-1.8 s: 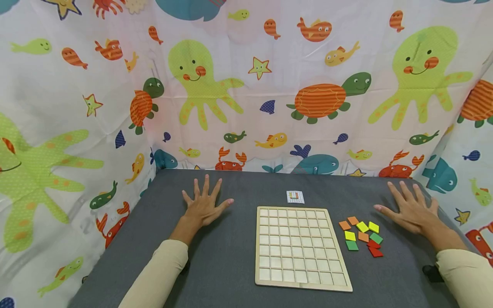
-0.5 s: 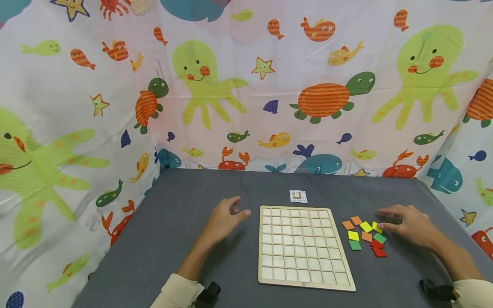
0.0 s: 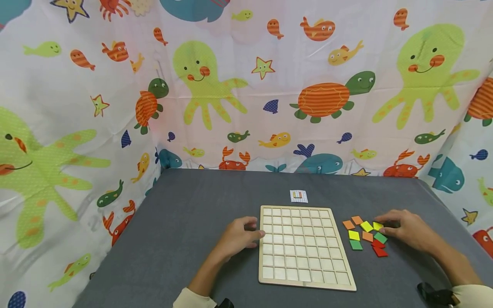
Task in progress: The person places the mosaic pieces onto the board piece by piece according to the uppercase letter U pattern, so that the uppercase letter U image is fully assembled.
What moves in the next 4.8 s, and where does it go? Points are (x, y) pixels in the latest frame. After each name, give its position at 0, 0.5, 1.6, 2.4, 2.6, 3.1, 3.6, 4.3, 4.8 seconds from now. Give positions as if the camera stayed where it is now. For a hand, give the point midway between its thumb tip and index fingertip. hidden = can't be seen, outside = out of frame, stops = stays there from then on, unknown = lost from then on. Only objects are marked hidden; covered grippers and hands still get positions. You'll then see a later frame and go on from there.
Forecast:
yellow square tile: (378, 226) (379, 225) (340, 218) (308, 216) (302, 216) (290, 216) (282, 218) (276, 219) (276, 220)
left hand: (263, 224) (266, 229) (264, 235) stops
right hand: (376, 225) (377, 225) (338, 218) (308, 216) (302, 216) (290, 216) (282, 217) (277, 219) (277, 220)

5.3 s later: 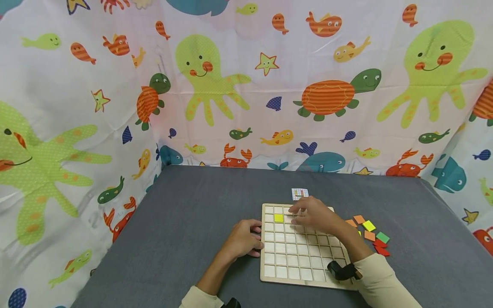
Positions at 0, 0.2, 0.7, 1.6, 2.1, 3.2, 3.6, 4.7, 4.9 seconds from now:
yellow square tile: (369, 226) (369, 226) (369, 226) (369, 226) (369, 226) (369, 226) (364, 223) (323, 219) (316, 219)
right hand: (291, 216) (300, 214) (325, 213) (360, 219) (367, 222) (368, 225) (363, 224) (322, 219) (316, 218)

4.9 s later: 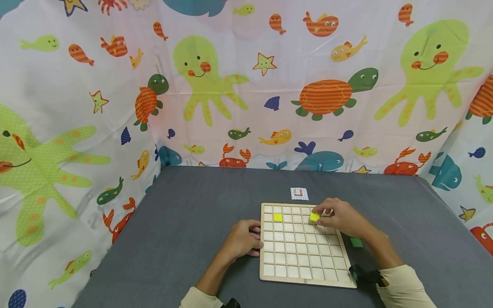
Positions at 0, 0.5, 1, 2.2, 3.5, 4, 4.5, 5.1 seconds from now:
yellow square tile: (314, 217) (298, 218) (285, 221) (278, 226) stops
right hand: (314, 217) (298, 217) (285, 221) (280, 226) (313, 222) (331, 223) (345, 227) (355, 230)

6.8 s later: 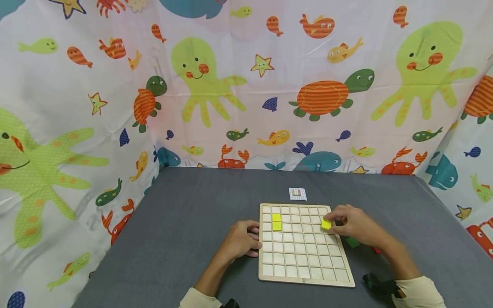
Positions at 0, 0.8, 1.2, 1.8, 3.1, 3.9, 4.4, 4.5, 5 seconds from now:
yellow square tile: (326, 224) (297, 227) (286, 230) (280, 235) stops
right hand: (324, 225) (298, 225) (287, 230) (280, 236) (285, 234) (324, 230) (348, 232) (351, 234) (369, 237)

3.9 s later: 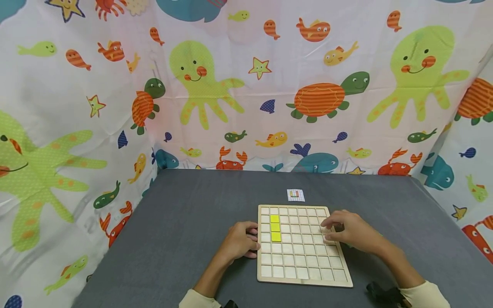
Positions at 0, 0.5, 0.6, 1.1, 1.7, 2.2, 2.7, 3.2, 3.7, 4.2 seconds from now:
red quarter-circle tile: (375, 250) (375, 250) (375, 250) (375, 250) (374, 248) (374, 248) (374, 248) (372, 246) (353, 242) (327, 239)
right hand: (322, 231) (345, 233) (349, 234) (366, 238) (371, 244) (372, 243) (369, 244) (368, 243) (349, 240) (324, 238)

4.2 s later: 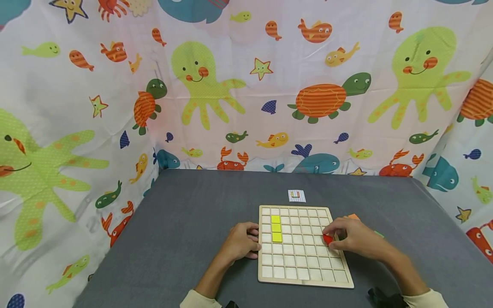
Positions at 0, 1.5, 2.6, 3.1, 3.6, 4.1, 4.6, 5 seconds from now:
red quarter-circle tile: (328, 240) (281, 247) stops
right hand: (325, 239) (280, 246) (279, 246) (292, 242) (319, 237) (337, 239) (346, 243) (351, 243)

